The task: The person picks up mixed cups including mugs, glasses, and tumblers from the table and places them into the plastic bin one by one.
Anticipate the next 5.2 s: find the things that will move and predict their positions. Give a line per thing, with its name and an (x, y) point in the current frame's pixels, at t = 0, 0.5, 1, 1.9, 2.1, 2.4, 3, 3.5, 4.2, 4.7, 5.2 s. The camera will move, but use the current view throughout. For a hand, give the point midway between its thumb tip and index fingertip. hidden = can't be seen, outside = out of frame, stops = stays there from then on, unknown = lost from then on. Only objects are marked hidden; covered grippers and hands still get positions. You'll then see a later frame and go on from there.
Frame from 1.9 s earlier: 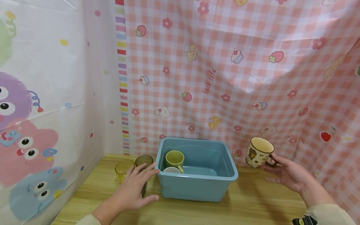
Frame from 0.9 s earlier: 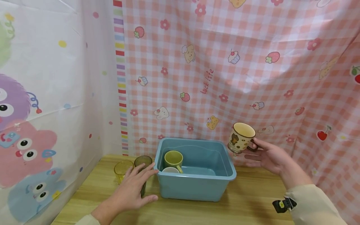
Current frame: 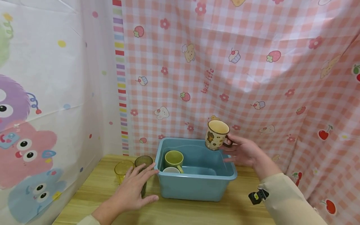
cream patterned mug with brown handle: (216, 136) (208, 139) (203, 142) (198, 146) (197, 147) (196, 149) (196, 154) (195, 159) (193, 164) (193, 166) (195, 167)
right hand: (222, 136) (216, 141) (210, 144) (206, 147) (205, 147) (204, 148) (202, 152) (200, 156) (198, 163) (199, 166) (201, 171)

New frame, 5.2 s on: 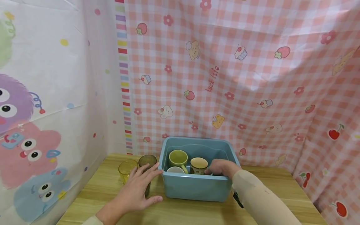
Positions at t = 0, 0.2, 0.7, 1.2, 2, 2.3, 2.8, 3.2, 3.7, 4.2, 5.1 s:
right hand: (205, 171) (205, 171) (202, 170) (201, 167) (201, 165) (204, 161) (210, 154) (220, 154) (232, 161) (236, 169) (237, 177)

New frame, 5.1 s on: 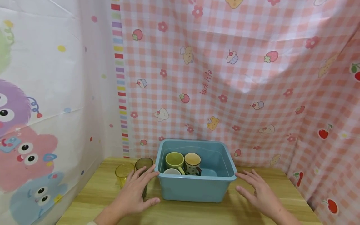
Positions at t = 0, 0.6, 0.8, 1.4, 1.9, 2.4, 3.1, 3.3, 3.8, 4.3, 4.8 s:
smoky gray glass tumbler: (143, 193) (143, 193) (143, 193) (143, 193) (143, 193) (143, 193) (143, 193) (143, 193) (143, 193) (148, 185) (148, 183)
left hand: (161, 182) (159, 181) (155, 180) (137, 179) (139, 178) (142, 176) (145, 175) stops

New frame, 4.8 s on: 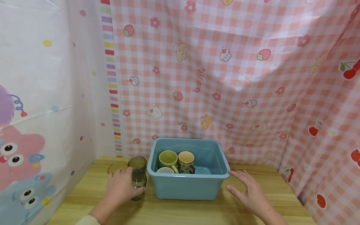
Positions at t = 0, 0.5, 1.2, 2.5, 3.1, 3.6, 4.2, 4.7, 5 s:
smoky gray glass tumbler: (137, 184) (132, 176) (126, 160) (143, 138) (158, 135) (166, 139) (176, 148) (184, 154) (187, 157)
left hand: (140, 176) (135, 168) (129, 152) (144, 133) (159, 131) (168, 134) (177, 141) (184, 145) (187, 147)

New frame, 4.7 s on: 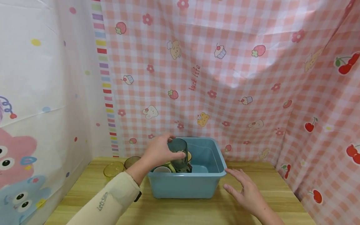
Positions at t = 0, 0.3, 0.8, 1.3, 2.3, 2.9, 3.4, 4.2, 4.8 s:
smoky gray glass tumbler: (178, 154) (182, 156) (184, 159) (185, 162) (187, 165) (188, 166) (188, 167) (186, 168) (185, 169)
left hand: (180, 144) (183, 146) (185, 149) (187, 154) (187, 159) stops

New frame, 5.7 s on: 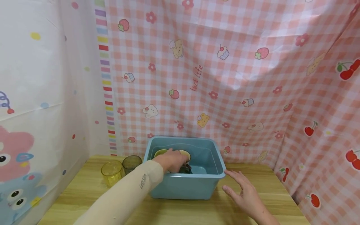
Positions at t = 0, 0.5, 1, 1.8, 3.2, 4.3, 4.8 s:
left hand: (182, 164) (182, 159) (169, 151) (155, 147) (124, 153) (118, 162) (119, 162)

